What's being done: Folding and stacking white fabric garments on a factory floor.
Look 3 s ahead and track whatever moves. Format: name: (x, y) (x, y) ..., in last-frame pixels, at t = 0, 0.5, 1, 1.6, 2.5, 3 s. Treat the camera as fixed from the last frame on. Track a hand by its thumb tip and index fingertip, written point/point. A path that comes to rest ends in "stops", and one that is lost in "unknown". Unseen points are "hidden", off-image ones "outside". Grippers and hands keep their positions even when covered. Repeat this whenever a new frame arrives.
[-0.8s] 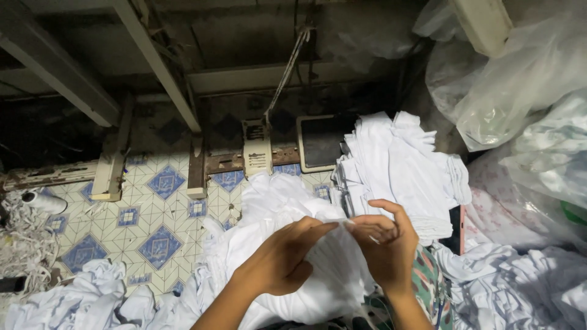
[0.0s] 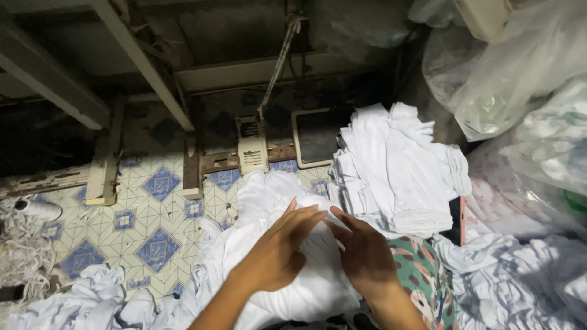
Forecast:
white fabric garment: (303, 270) (308, 263) (311, 272) (287, 265) stops
thin white string: hidden hidden (389, 314) (332, 305) (327, 294) (327, 291)
left hand: (294, 253)/(323, 213) (287, 240)/(328, 214) (311, 259)/(334, 219) (318, 256)/(332, 208) (323, 268)/(331, 214) (327, 279)/(334, 230)
right hand: (335, 247)/(334, 211) (421, 270)/(422, 267) (414, 292)/(410, 292) (333, 299)/(333, 295) (329, 290)/(329, 288) (330, 284)/(334, 289)

